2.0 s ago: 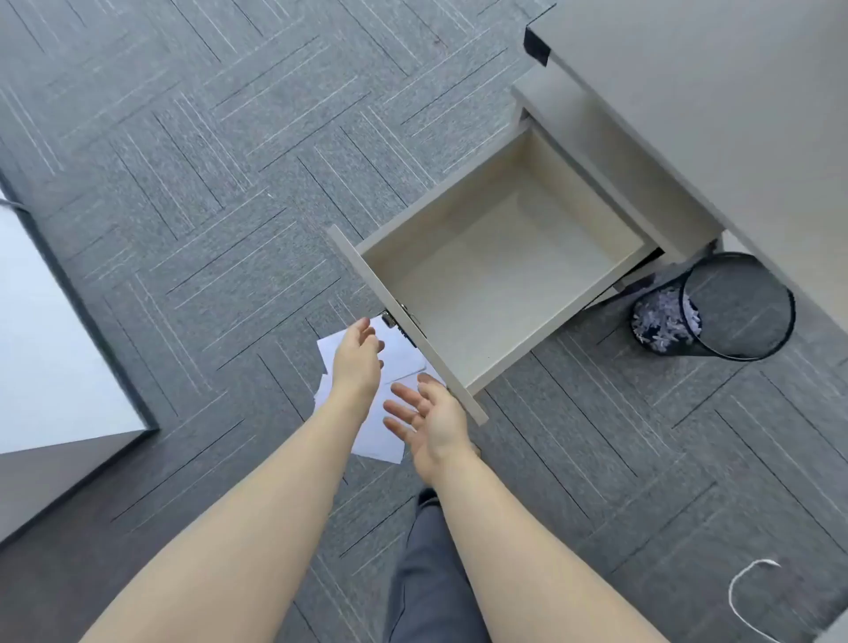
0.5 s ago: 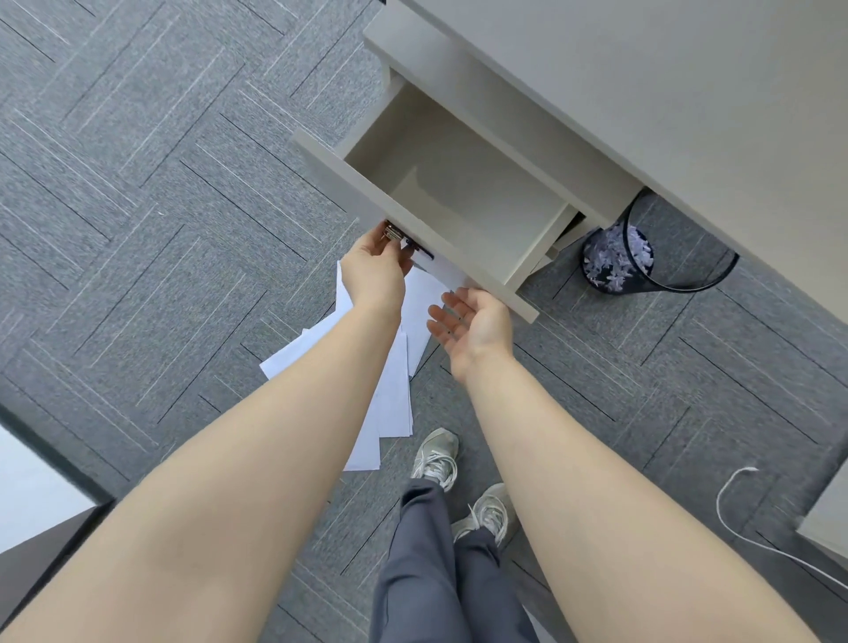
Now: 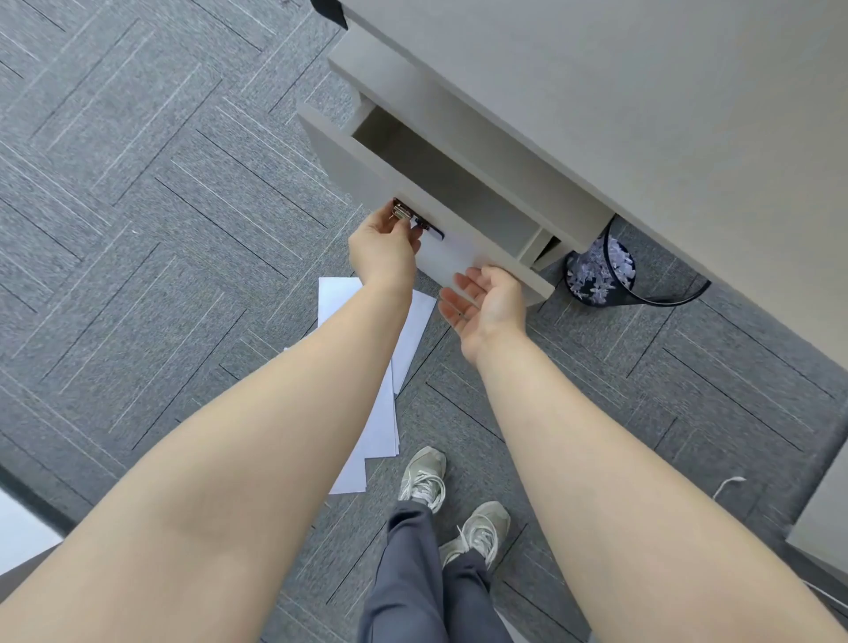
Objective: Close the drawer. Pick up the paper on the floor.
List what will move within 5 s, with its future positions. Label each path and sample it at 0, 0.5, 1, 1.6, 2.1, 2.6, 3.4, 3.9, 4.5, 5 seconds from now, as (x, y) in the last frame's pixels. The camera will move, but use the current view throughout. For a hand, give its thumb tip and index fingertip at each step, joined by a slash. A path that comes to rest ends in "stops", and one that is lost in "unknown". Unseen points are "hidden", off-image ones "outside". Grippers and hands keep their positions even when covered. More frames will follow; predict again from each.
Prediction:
light wood drawer with lock: (424, 202) (441, 188) (449, 178) (449, 180) (449, 180) (449, 180) (449, 180) hidden hidden hidden
stack of white paper sheets: (375, 391) (375, 391) (375, 391) (375, 391) (375, 391) (375, 391) (375, 391) (375, 391) (375, 391) (298, 453)
left hand: (403, 226)/(397, 206) (423, 199)/(418, 180) (437, 186)/(433, 165) (423, 181)/(413, 185) (409, 189)/(416, 188) (420, 173)/(421, 214) (291, 368)/(312, 378) (324, 430)/(319, 429) (317, 464)/(303, 489) (311, 470)/(306, 499)
right hand: (480, 272)/(462, 271) (504, 243)/(482, 243) (511, 227)/(492, 230) (513, 228)/(492, 233) (504, 228)/(487, 225) (497, 222)/(485, 223) (349, 314)/(342, 314) (350, 367)/(349, 359) (321, 369)/(309, 346) (314, 366)/(302, 342)

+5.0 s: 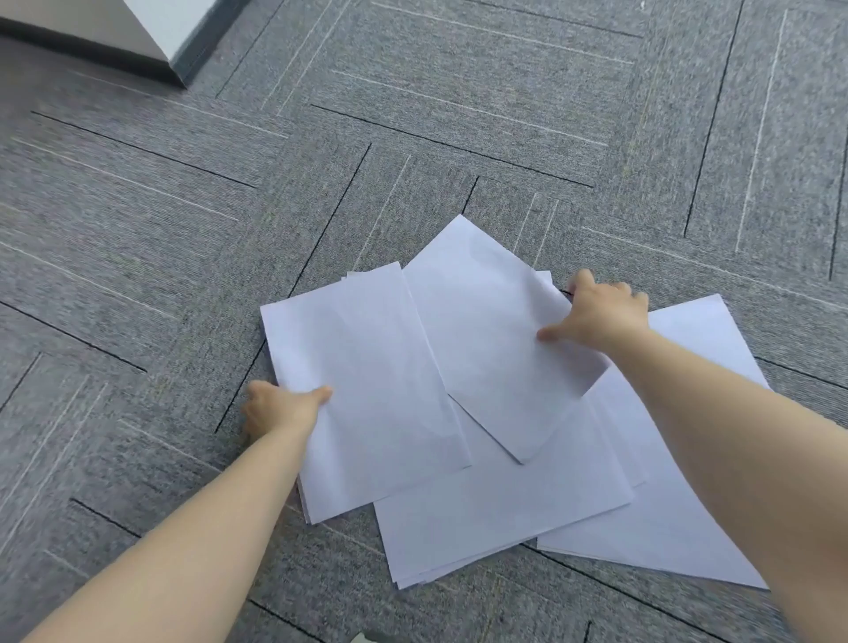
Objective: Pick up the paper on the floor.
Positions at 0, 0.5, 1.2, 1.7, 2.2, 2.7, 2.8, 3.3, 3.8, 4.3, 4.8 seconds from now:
stack of white paper sheets: (411, 384) (410, 382) (347, 427) (356, 423) (303, 407) (355, 392) (366, 383) (403, 372) (406, 386) (418, 455) (425, 472)
left hand: (330, 390)/(273, 395) (337, 383)/(339, 379) (334, 389)/(324, 371) (315, 396)/(307, 383) (319, 393)/(311, 379) (331, 390)/(323, 378) (333, 389)/(326, 378) (345, 382)/(341, 367) (363, 355)/(364, 354) (366, 389)/(357, 368) (363, 389)/(355, 369)
right hand: (538, 335)/(576, 298) (530, 358)/(509, 353) (519, 383)/(515, 330) (516, 341)/(528, 339) (482, 329)/(498, 269) (509, 300)/(507, 289) (537, 278)/(535, 272) (617, 226)/(623, 207) (494, 353)/(493, 337) (582, 397)/(585, 325) (598, 398)/(602, 366)

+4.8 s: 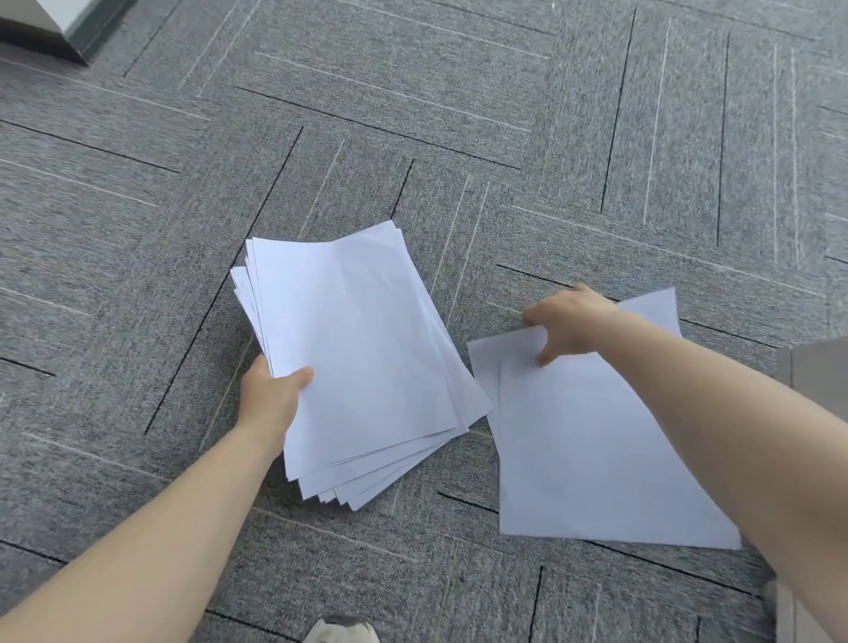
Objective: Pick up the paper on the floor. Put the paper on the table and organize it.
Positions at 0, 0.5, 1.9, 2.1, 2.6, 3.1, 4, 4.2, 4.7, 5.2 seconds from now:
stack of white paper sheets: (360, 361) (355, 363) (400, 367) (393, 366) (401, 339) (510, 143) hidden hidden hidden hidden
left hand: (310, 373)/(300, 354) (307, 376)/(297, 359) (301, 339)/(311, 335) (345, 360)/(338, 342) (358, 341)/(353, 320) (415, 168)/(411, 142) unknown
right hand: (536, 361)/(538, 331) (542, 400)/(548, 377) (461, 293)/(462, 287) (446, 292)/(448, 291) (469, 284)/(481, 267) (639, 139)/(656, 95) unknown

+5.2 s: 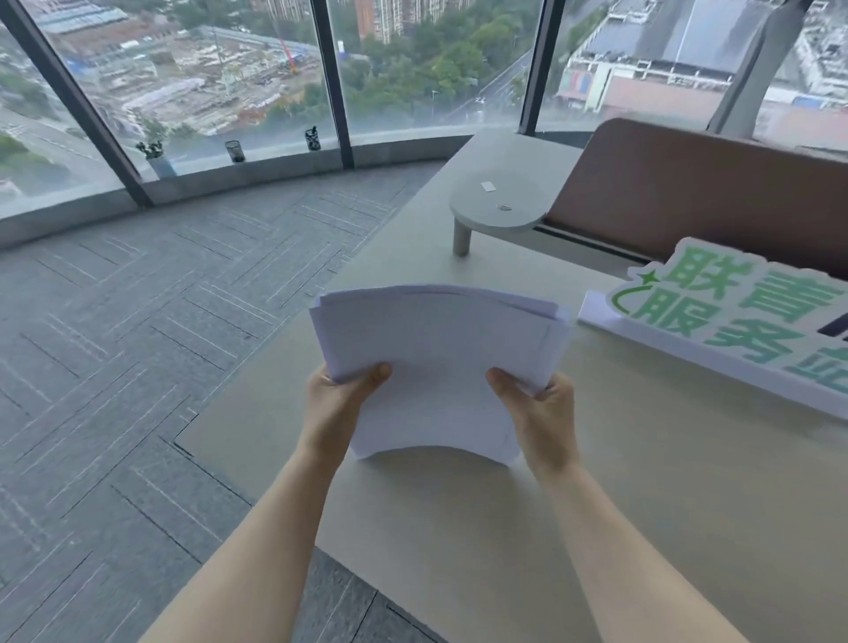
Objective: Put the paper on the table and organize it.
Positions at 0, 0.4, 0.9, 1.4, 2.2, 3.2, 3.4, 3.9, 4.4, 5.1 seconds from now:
stack of white paper sheets: (437, 369) (451, 365) (458, 354) (462, 346) (480, 358) (480, 368) (482, 368) (482, 384) (470, 359) (436, 344)
left hand: (391, 368)/(379, 359) (413, 389)/(396, 369) (409, 384)/(406, 384) (406, 324)/(393, 334) (402, 345)/(395, 329) (407, 351)/(405, 339) (411, 351)/(407, 334) (408, 399)/(409, 389) (405, 392)/(404, 381) (391, 404)/(388, 389)
right hand: (487, 375)/(492, 370) (494, 385)/(492, 377) (498, 383)/(514, 358) (535, 325)/(531, 305) (562, 398)/(578, 375) (565, 398)/(565, 383) (565, 403)/(568, 390) (557, 433)/(549, 426) (567, 394)/(564, 394) (472, 397)/(462, 400)

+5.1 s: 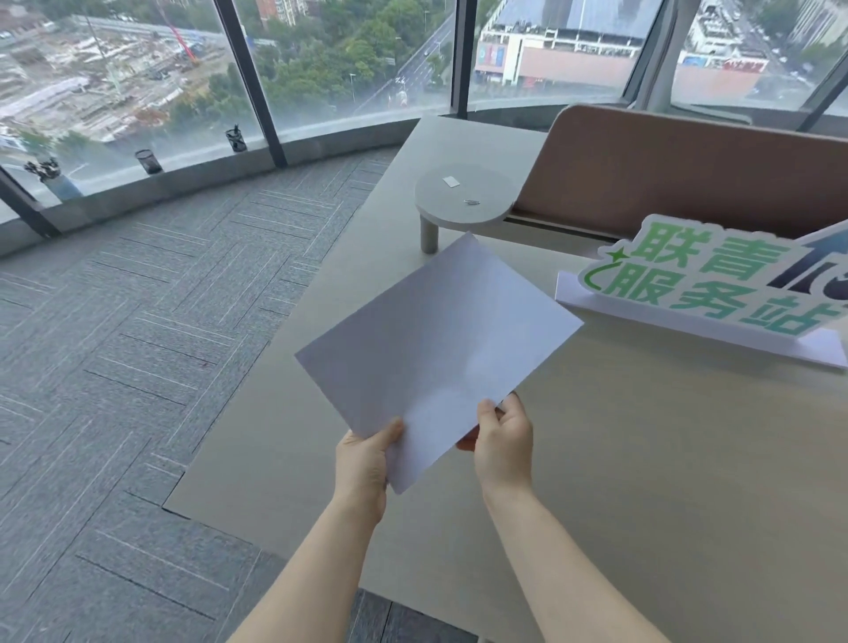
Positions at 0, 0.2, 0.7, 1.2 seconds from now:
stack of white paper sheets: (437, 355) (435, 364) (395, 382) (368, 359)
left hand: (402, 425)/(395, 409) (358, 414)/(355, 398) (304, 413)/(310, 394) (294, 385)/(296, 380)
right hand: (484, 404)/(475, 408) (489, 404)/(485, 416) (453, 391)/(440, 393) (421, 363)/(424, 368)

